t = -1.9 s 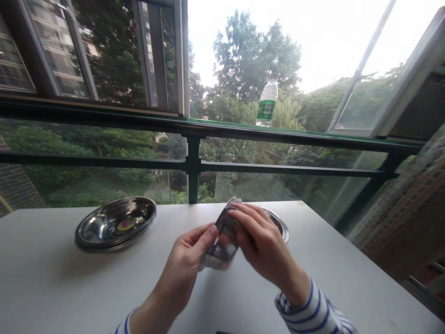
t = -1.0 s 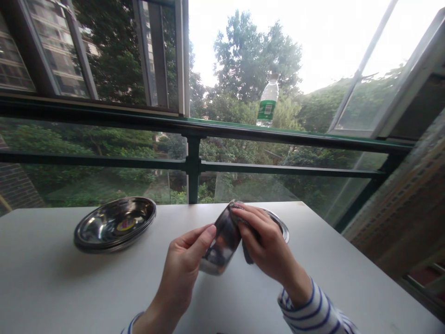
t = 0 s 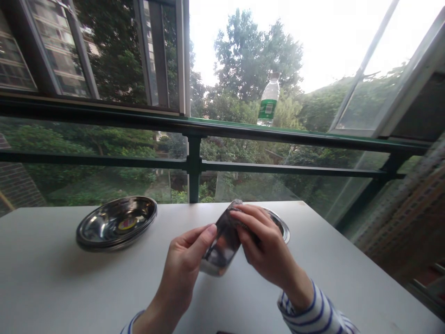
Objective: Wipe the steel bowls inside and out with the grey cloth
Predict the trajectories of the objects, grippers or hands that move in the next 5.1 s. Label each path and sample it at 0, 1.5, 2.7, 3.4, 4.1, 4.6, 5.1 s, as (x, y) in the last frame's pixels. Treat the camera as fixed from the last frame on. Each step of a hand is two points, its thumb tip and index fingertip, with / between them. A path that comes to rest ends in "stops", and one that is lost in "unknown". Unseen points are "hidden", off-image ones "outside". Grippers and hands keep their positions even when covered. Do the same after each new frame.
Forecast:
steel bowl: (223, 240) (216, 240) (215, 246) (202, 255) (207, 232) (207, 238) (206, 240)
grey cloth: (237, 208) (220, 223) (225, 216) (217, 223) (205, 233) (215, 224) (231, 247)
left hand: (218, 227)/(226, 239) (215, 226)/(220, 230) (211, 225)/(215, 232) (186, 238)/(191, 237) (193, 222)/(200, 234) (196, 227)/(203, 241) (198, 227)/(207, 236)
right hand: (240, 229)/(228, 216) (230, 249)/(212, 232) (230, 237)/(217, 224) (226, 241)/(212, 225) (219, 255)/(205, 241) (227, 245)/(213, 233) (231, 238)/(217, 230)

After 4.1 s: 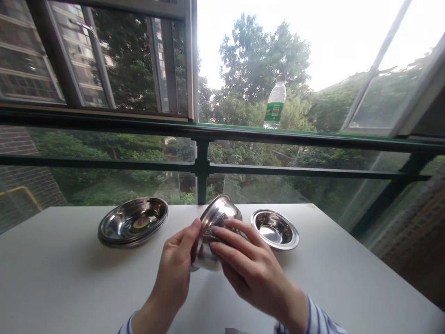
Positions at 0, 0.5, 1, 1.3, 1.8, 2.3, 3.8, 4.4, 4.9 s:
steel bowl: (216, 232) (216, 239) (215, 240) (216, 243) (216, 242) (216, 242) (219, 245) (214, 247) (211, 246)
grey cloth: (214, 233) (223, 225) (240, 248) (229, 227) (238, 242) (219, 231) (250, 239) (239, 240) (211, 237)
left hand: (203, 223)/(210, 234) (206, 227)/(212, 241) (207, 228)/(216, 236) (209, 230)/(217, 239) (207, 229)/(216, 240) (212, 233)/(221, 244) (201, 226)/(206, 229) (200, 225)/(205, 225) (203, 228)/(205, 233)
right hand: (228, 255)/(214, 241) (236, 245)/(222, 233) (239, 238)/(226, 231) (239, 239)/(225, 233) (237, 240)/(225, 233) (231, 245)/(217, 235) (250, 218)/(240, 207) (237, 236)/(223, 223) (227, 253)/(211, 242)

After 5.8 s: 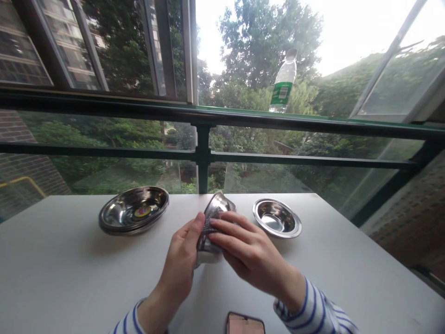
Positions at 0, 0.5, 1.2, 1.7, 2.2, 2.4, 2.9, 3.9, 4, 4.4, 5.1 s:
steel bowl: (215, 228) (217, 223) (224, 232) (225, 233) (217, 237) (221, 235) (222, 236) (220, 245) (215, 240) stops
grey cloth: (212, 225) (212, 226) (246, 237) (249, 237) (225, 232) (242, 239) (246, 238) (238, 210) (233, 211) (234, 212) (256, 234)
left hand: (207, 216)/(215, 225) (208, 218)/(216, 215) (215, 225)/(225, 230) (216, 225)/(226, 227) (215, 222)/(218, 214) (215, 222)/(220, 216) (213, 221)/(218, 222) (198, 209)/(197, 213) (195, 208)/(196, 211) (192, 209)/(197, 210) (191, 211)/(197, 209)
right hand: (224, 248)/(209, 239) (220, 250)/(206, 240) (241, 218)/(230, 207) (244, 213)/(234, 203) (227, 242)/(215, 225) (236, 222)/(228, 212) (239, 218)/(230, 209) (245, 222)/(230, 207) (245, 223)/(230, 208) (245, 224)/(229, 210) (249, 219)/(234, 207)

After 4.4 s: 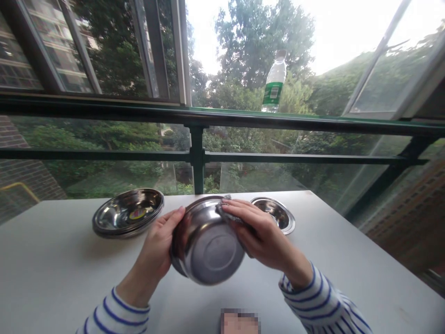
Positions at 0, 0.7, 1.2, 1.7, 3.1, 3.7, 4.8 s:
steel bowl: (209, 240) (211, 240) (196, 219) (198, 222) (194, 246) (196, 260) (193, 274)
grey cloth: (226, 212) (248, 233) (234, 224) (233, 225) (227, 280) (218, 263) (203, 251)
left hand: (186, 210)/(190, 211) (185, 212)/(191, 210) (162, 205)/(172, 199) (167, 208)/(176, 197) (165, 233)/(168, 233) (170, 241)/(176, 240) (167, 254)/(173, 250)
right hand: (237, 223)/(221, 210) (242, 219)/(226, 207) (235, 221)/(227, 194) (238, 226)/(235, 198) (230, 264)/(221, 236) (232, 286)/(230, 284) (216, 271)/(199, 258)

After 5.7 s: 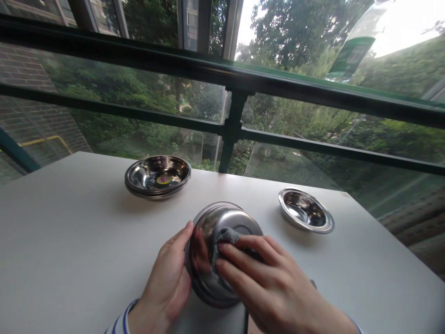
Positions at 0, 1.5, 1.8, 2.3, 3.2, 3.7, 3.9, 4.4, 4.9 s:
steel bowl: (222, 253) (227, 253) (224, 252) (220, 251) (224, 252) (229, 254) (227, 253) (224, 249) (224, 244)
grey cloth: (227, 245) (221, 244) (231, 237) (241, 235) (218, 259) (218, 244) (233, 226) (228, 228) (227, 220)
right hand: (233, 275)/(219, 261) (236, 273)/(222, 256) (243, 259)/(231, 241) (246, 251)/(233, 242) (219, 284)/(212, 283) (224, 273)/(214, 258) (230, 258)/(219, 238) (233, 254)/(219, 234) (234, 247)/(221, 228)

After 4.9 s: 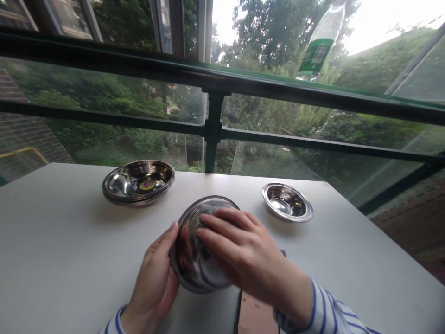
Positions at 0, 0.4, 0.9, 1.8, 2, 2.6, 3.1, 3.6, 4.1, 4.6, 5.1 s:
grey cloth: (207, 221) (217, 226) (223, 216) (230, 216) (217, 220) (216, 224) (222, 215) (214, 223) (209, 249) (201, 229) (225, 217)
right hand: (215, 246)/(202, 229) (222, 238)/(209, 221) (235, 225)/(220, 215) (233, 231)/(220, 216) (232, 233)/(217, 217) (231, 236)/(216, 221) (225, 238)/(211, 222) (215, 252)/(201, 234) (198, 283)/(185, 270) (203, 271)/(191, 249) (228, 232)/(214, 215)

